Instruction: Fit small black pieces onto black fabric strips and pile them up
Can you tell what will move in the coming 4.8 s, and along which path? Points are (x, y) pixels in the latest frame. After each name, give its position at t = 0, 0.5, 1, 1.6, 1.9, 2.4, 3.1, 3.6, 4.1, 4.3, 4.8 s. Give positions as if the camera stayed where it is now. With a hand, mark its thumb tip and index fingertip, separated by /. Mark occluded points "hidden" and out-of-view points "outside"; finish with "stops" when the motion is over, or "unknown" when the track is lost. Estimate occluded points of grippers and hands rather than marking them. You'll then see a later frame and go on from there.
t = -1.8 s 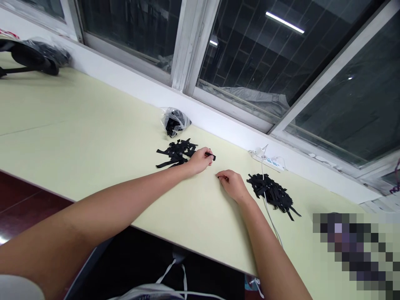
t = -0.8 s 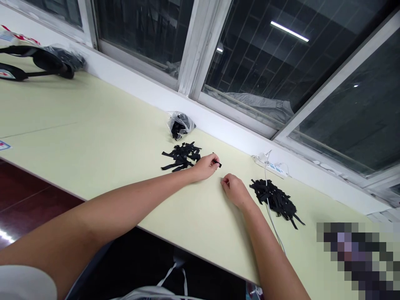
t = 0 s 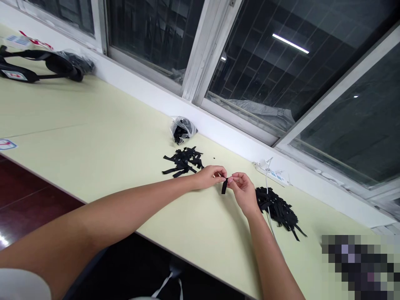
black fabric strip: (224, 185) (227, 186) (225, 187) (228, 182) (266, 182) hidden hidden hidden hidden hidden hidden
black fabric strip: hidden hidden hidden hidden hidden (204, 172) (223, 179) hidden hidden hidden (220, 185)
left hand: (226, 180)/(226, 180) (227, 180)/(227, 180) (225, 180)/(225, 180) (225, 177)/(226, 175) (215, 166)/(219, 168) (204, 167)/(205, 167) (222, 177)/(223, 176) (221, 181)/(228, 184) (221, 180)/(225, 184) (220, 179)/(224, 184) (219, 178)/(221, 185)
right hand: (230, 179)/(233, 176) (229, 178)/(232, 177) (226, 180)/(231, 178) (228, 178)/(228, 179) (267, 185)/(267, 185) (268, 187)/(269, 185) (224, 180)/(222, 180) (224, 178)/(219, 178) (223, 179)/(218, 179) stops

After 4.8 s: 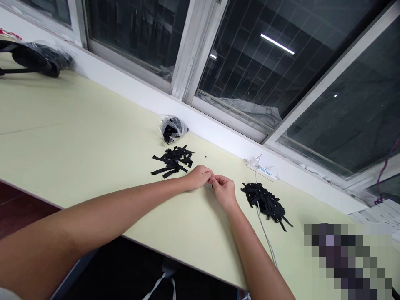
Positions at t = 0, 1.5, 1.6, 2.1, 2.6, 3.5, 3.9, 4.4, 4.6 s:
black fabric strip: (211, 184) (212, 181) (211, 180) (212, 179) (217, 177) (218, 176) (212, 175) (212, 173) (208, 161)
left hand: (210, 177)/(211, 183) (207, 177)/(209, 178) (206, 172)/(210, 171) (204, 173)/(207, 171) (209, 172)/(214, 175) (215, 178)/(218, 179) (214, 177)/(216, 178) (214, 173)/(214, 172) (207, 161)/(210, 161)
right hand: (211, 177)/(208, 180) (216, 182)/(215, 185) (217, 182)/(216, 184) (218, 181)/(217, 184) (220, 178)/(219, 181) (220, 177)/(219, 179) (218, 177)/(216, 178) (218, 176)/(216, 176) (210, 178)/(206, 173)

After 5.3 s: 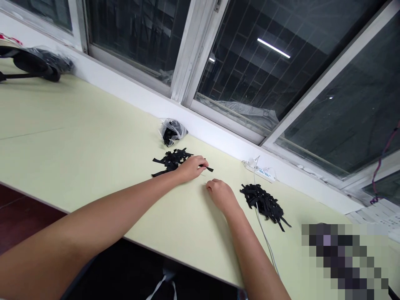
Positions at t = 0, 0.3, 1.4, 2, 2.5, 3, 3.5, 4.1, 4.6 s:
black fabric strip: (208, 167) (208, 170) (216, 180) (211, 177) (209, 179) (245, 176) hidden hidden hidden
black fabric strip: hidden hidden hidden hidden hidden hidden hidden (189, 166) (201, 163)
left hand: (205, 167)/(208, 169) (206, 170)/(209, 171) (214, 178)/(216, 182) (211, 179)/(213, 181) (212, 183)/(212, 181) (211, 173)/(211, 173) (205, 169)/(208, 169) (189, 158)/(191, 158) (205, 157)/(205, 159)
right hand: (212, 188)/(208, 191) (215, 189)/(212, 192) (218, 176)/(216, 178) (213, 179)/(213, 179) (212, 181)/(210, 181) (251, 178)/(250, 178) (275, 196)/(279, 195) (264, 191)/(261, 188) (225, 176)/(225, 172)

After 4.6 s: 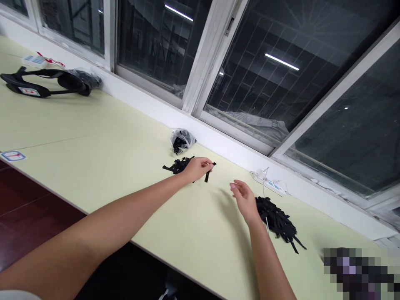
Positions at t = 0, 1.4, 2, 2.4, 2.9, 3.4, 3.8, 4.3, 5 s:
black fabric strip: (209, 172) hidden hidden hidden (220, 191) (221, 191) (223, 190) (221, 191) (219, 186)
left hand: (213, 166)/(213, 168) (215, 193)/(217, 198) (215, 192)/(217, 198) (214, 193)/(215, 199) (214, 186)/(213, 193) (217, 186)/(222, 187) (220, 188)/(224, 190) (219, 192)/(221, 193) (220, 190)/(223, 190)
right hand: (233, 186)/(233, 182) (222, 195)/(215, 197) (222, 196)/(215, 198) (222, 196)/(216, 200) (224, 195)/(221, 196) (224, 195)/(223, 197) (226, 193)/(224, 193) stops

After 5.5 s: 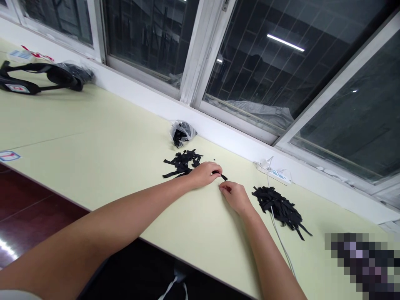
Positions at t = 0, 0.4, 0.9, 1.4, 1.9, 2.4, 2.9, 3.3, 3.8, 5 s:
black fabric strip: (221, 175) (222, 175) (222, 174) (226, 180) (227, 183) (220, 179) (219, 180) (236, 172) hidden hidden
left hand: (220, 175)/(221, 177) (220, 175)/(221, 176) (220, 174)/(221, 176) (224, 179)/(224, 181) (224, 180)/(225, 182) (222, 183)/(224, 183) (223, 184)/(224, 185) (224, 177)/(226, 171) (198, 161)/(196, 164) (225, 181)/(232, 175)
right hand: (223, 189)/(218, 189) (225, 189)/(223, 189) (228, 188)/(227, 191) (235, 175)/(238, 173) (228, 180)/(229, 179) (226, 183)/(227, 181) (225, 184)/(228, 182) (243, 177)/(243, 176) (280, 195)/(284, 195) (230, 176)/(228, 177)

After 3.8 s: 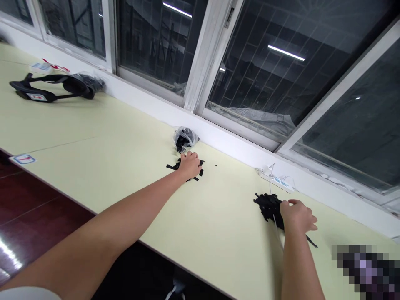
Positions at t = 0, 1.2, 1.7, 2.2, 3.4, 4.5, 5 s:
black fabric strip: hidden (229, 182) (228, 183) (226, 185) (228, 184) (224, 179) (222, 177)
left hand: (201, 167)/(198, 169) (227, 187)/(234, 181) (223, 186)/(231, 189) (222, 186)/(225, 191) (226, 186)/(228, 187) (222, 179)/(224, 178) (220, 177)/(220, 177)
right hand: (284, 203)/(287, 202) (232, 182)/(230, 183) (227, 186)/(221, 184) (230, 185)/(227, 187) (230, 183)/(231, 184) (229, 183)/(227, 183) (224, 190)/(221, 191)

